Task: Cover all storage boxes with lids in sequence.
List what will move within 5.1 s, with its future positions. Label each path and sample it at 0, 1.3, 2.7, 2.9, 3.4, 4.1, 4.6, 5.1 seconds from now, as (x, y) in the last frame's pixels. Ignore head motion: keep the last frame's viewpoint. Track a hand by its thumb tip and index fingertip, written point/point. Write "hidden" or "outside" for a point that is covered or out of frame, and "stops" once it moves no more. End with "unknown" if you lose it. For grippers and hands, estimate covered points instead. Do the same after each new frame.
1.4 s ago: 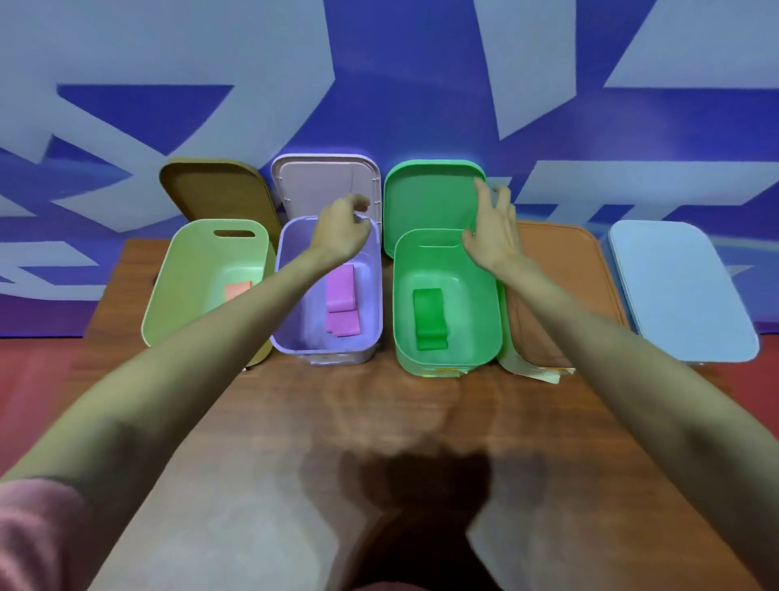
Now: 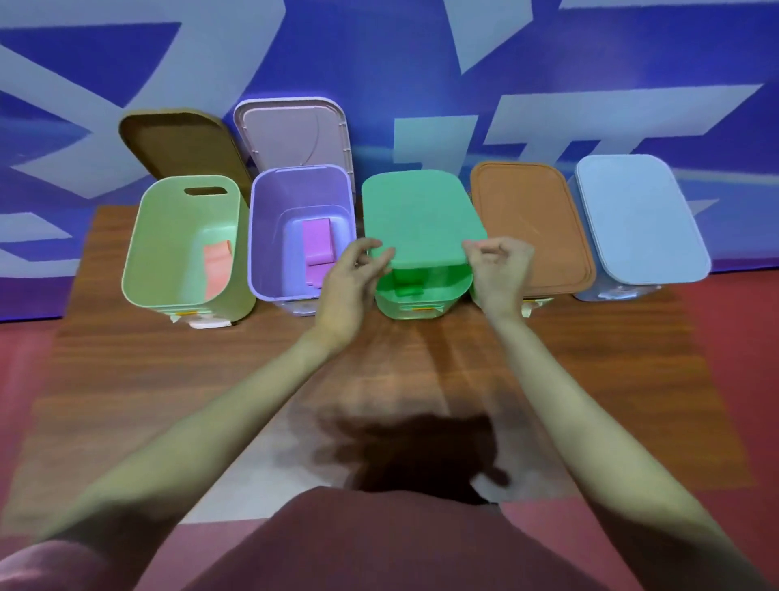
green lid: (421, 219) (419, 238) stops
lavender lid: (296, 141) (296, 141) (296, 141) (296, 141) (293, 142) (284, 161) (295, 227) (296, 231)
left hand: (387, 265)/(381, 247) (381, 275)/(375, 305) (257, 189)/(252, 159) (237, 150)/(238, 126) (232, 136)/(240, 110) (205, 171)/(224, 167) (246, 292)/(249, 281) (257, 291)/(252, 295)
right hand: (461, 241)/(466, 247) (460, 291)/(460, 296) (362, 194)/(362, 146) (337, 163)/(330, 113) (335, 131)/(329, 108) (331, 159)/(333, 160) (337, 274)/(338, 271) (360, 293)/(353, 288)

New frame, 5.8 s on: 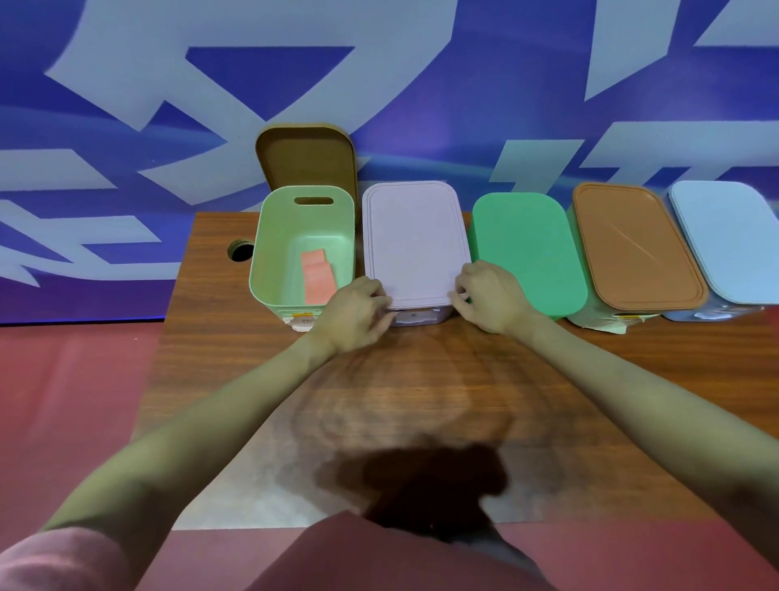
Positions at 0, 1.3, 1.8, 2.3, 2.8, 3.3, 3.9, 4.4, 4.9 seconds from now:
olive-brown lid: (307, 162) (307, 162) (308, 158) (299, 161) (298, 192) (305, 238) (300, 244) (300, 245) (306, 245)
left hand: (393, 311)/(380, 314) (380, 230)/(360, 185) (271, 161)/(263, 124) (235, 151)/(252, 144) (243, 217)/(251, 197) (257, 298)/(264, 282) (254, 308)/(259, 294) (265, 290)/(262, 279) (258, 283)/(255, 255)
right hand: (456, 289)/(470, 295) (405, 211)/(425, 181) (346, 168)/(342, 126) (334, 140)/(335, 141) (361, 202)/(354, 196) (359, 290)/(346, 263) (350, 292)/(338, 267) (333, 288)/(342, 276) (338, 289)/(342, 284)

